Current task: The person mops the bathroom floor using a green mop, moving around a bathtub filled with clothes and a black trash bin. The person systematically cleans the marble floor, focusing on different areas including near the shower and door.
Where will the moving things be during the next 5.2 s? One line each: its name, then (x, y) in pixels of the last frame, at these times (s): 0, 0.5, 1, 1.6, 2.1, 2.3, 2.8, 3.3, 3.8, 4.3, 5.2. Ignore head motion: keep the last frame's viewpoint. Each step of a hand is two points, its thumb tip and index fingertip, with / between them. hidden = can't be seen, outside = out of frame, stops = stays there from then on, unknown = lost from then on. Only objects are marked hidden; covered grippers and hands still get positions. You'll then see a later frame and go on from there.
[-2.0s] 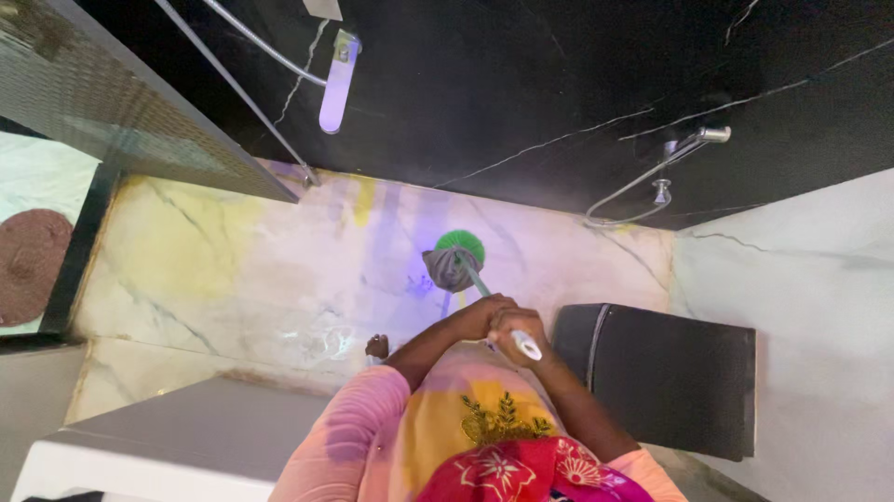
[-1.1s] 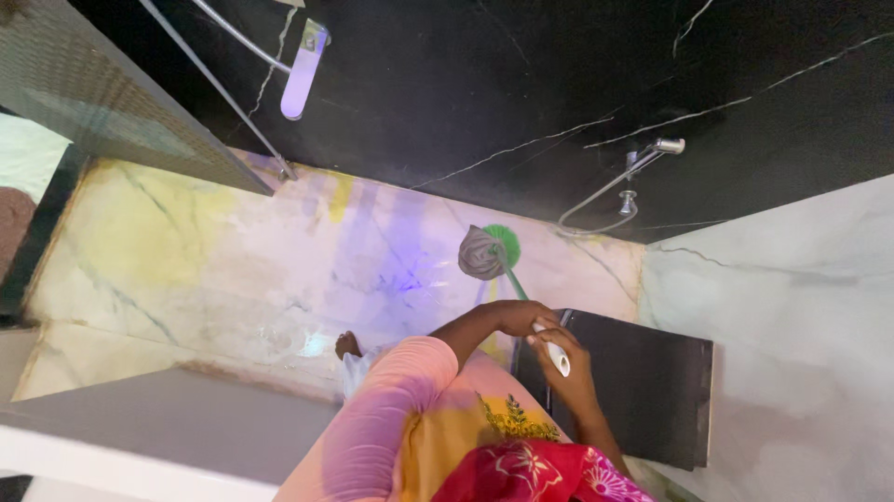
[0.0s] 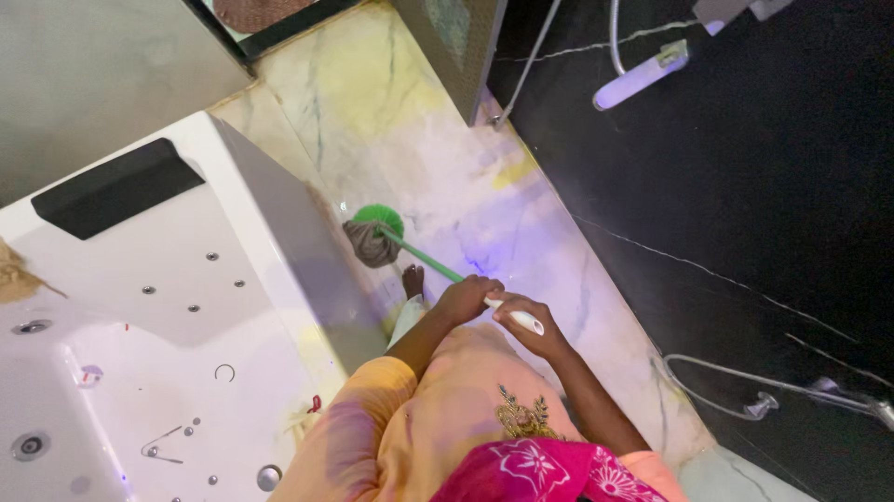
green mop with gray cloth: (416, 254) (381, 229) (328, 160) (301, 147) (286, 122) (269, 95) (276, 56) (280, 33) (270, 7) outside outside
left hand: (485, 302)/(499, 292) (465, 288)/(471, 279) (407, 217)/(413, 211) (396, 203)/(395, 196) (382, 166)/(382, 154) (359, 137)/(360, 131) (366, 92)/(363, 71) (360, 104)/(359, 96) (353, 71)/(346, 73) (337, 47)/(336, 36) (302, 35)/(299, 29)
right hand: (498, 318)/(496, 315) (461, 298)/(463, 285) (397, 225)/(401, 217) (380, 209)/(378, 199) (354, 154)/(353, 148) (339, 129)/(341, 124) (320, 77)/(336, 75) (332, 101)/(341, 91) (304, 48)/(317, 44) outside outside

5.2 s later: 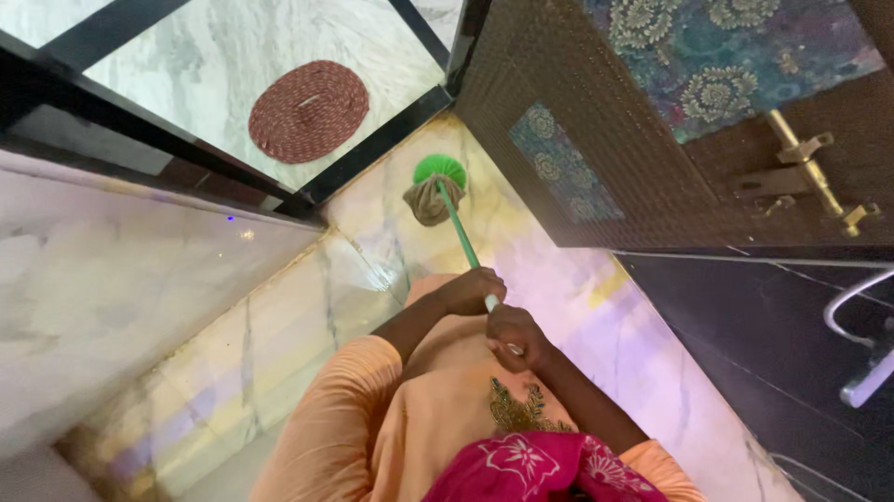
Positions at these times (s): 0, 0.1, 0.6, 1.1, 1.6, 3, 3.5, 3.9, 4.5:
green mop with gray cloth: (457, 223) (459, 205) (466, 244) (485, 244) (496, 261) (462, 261) (482, 224) (416, 242) (413, 257)
left hand: (497, 309)/(493, 305) (490, 292)/(486, 288) (493, 340)/(495, 335) (498, 340)/(499, 333) (519, 323)/(522, 315) (521, 336)/(519, 328) (520, 302)/(506, 300) (459, 321)/(455, 317) (458, 322)/(445, 324)
right hand: (487, 340)/(496, 343) (473, 322)/(483, 324) (481, 375)/(493, 375) (481, 372)/(491, 369) (521, 331)/(523, 343) (522, 372)/(525, 377) (505, 339)/(508, 338) (447, 375)/(457, 364) (435, 393)/(450, 380)

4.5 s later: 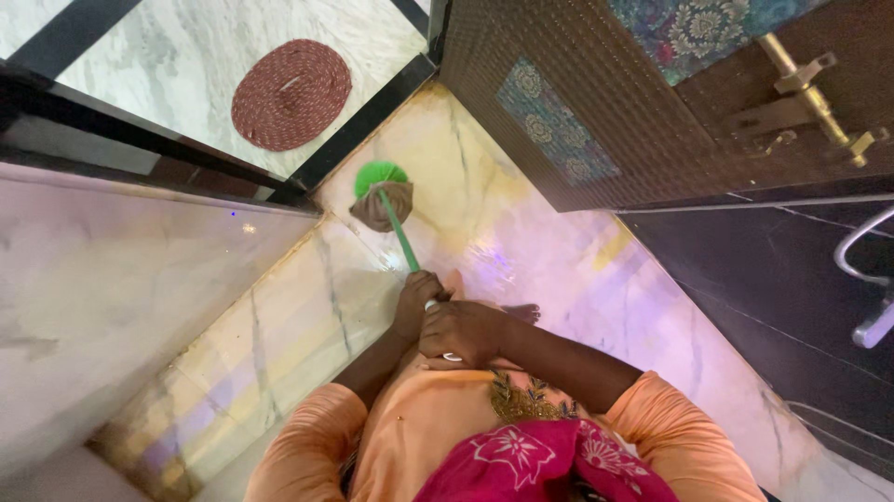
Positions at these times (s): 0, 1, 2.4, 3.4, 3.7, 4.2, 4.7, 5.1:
green mop with gray cloth: (398, 231) (432, 155) (433, 159) (448, 161) (451, 194) (461, 218) (478, 223) (501, 268)
left hand: (452, 294)/(439, 297) (468, 232)/(471, 227) (469, 242)/(476, 239) (490, 243)/(496, 242) (493, 279)/(498, 275) (496, 303)/(512, 300) (533, 290)/(540, 279) (545, 329)/(557, 317)
right hand: (430, 366)/(445, 352) (441, 269)/(449, 268) (446, 259)/(447, 254) (471, 262)/(473, 262) (474, 299)/(482, 303) (491, 330)/(497, 329) (524, 303)/(526, 313) (541, 359)/(545, 362)

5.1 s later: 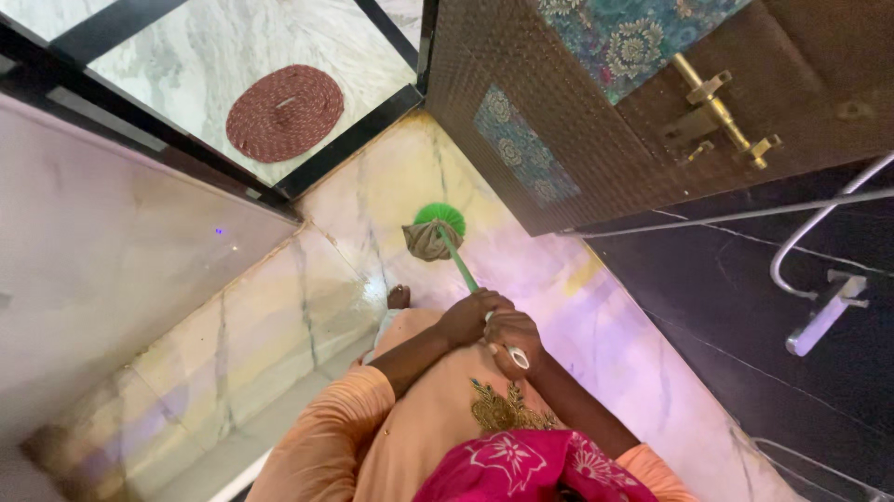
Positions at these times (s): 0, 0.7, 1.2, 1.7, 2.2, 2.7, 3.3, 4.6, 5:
green mop with gray cloth: (457, 259) (467, 280) (450, 242) (421, 166) (404, 164) (399, 167) (408, 170) (413, 181) (417, 174)
left hand: (499, 326)/(510, 314) (502, 359)/(511, 342) (495, 313)/(499, 298) (450, 249)/(451, 243) (440, 255)/(440, 249) (440, 261)/(440, 258) (441, 263)/(448, 260) (453, 269)/(457, 269) (452, 265)/(455, 261)
right hand: (485, 342)/(490, 346) (503, 383)/(506, 380) (480, 315)/(486, 320) (421, 244)/(423, 244) (407, 241)/(409, 246) (403, 239)/(409, 247) (408, 244)/(415, 250) (420, 258)/(432, 262) (419, 255)/(429, 257)

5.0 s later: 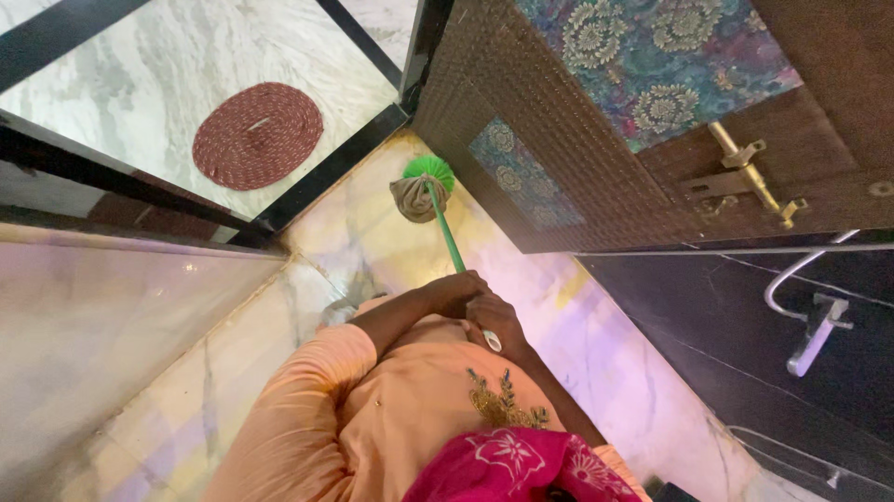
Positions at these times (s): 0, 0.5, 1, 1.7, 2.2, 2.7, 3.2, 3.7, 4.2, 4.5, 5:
green mop with gray cloth: (446, 229) (456, 225) (449, 212) (441, 226) (439, 248) (423, 227) (385, 269) (504, 269) (516, 285) (431, 248) (420, 290)
left hand: (482, 316)/(483, 310) (492, 319)/(496, 314) (481, 288)/(478, 282) (457, 279)/(458, 273) (468, 283)/(463, 279) (440, 269)/(442, 265) (410, 310)/(409, 305) (516, 316)/(517, 314) (525, 332)/(526, 331) (442, 304)/(444, 298) (438, 336)/(432, 326)
right hand: (465, 321)/(473, 321) (483, 318)/(485, 319) (475, 306)/(478, 310) (475, 324)/(480, 330) (506, 304)/(505, 317) (464, 319)/(470, 324) (465, 371)/(471, 370) (564, 376)/(559, 375) (561, 383)/(561, 385) (486, 379)/(491, 369) (516, 402)/(520, 395)

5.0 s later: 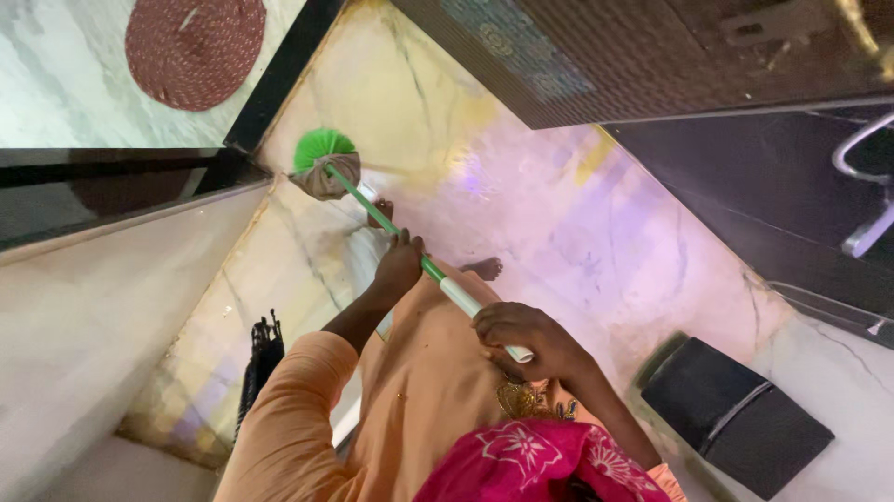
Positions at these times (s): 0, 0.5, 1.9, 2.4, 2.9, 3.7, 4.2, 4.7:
green mop with gray cloth: (384, 222) (582, 288) (553, 224) (481, 225) (369, 236) (382, 89) (331, 194) (406, 198)
left hand: (426, 256)/(418, 246) (596, 328)/(596, 324) (561, 244)/(563, 241) (515, 250)/(502, 244) (439, 247)/(415, 223) (453, 136)/(439, 122) (410, 228)/(396, 223) (456, 245)/(462, 236)
right hand: (487, 352)/(491, 345) (672, 433)/(669, 427) (625, 364)/(626, 357) (570, 368)/(573, 354) (463, 297)/(453, 287) (436, 191)/(437, 180) (425, 293)/(416, 278) (485, 314)/(487, 303)

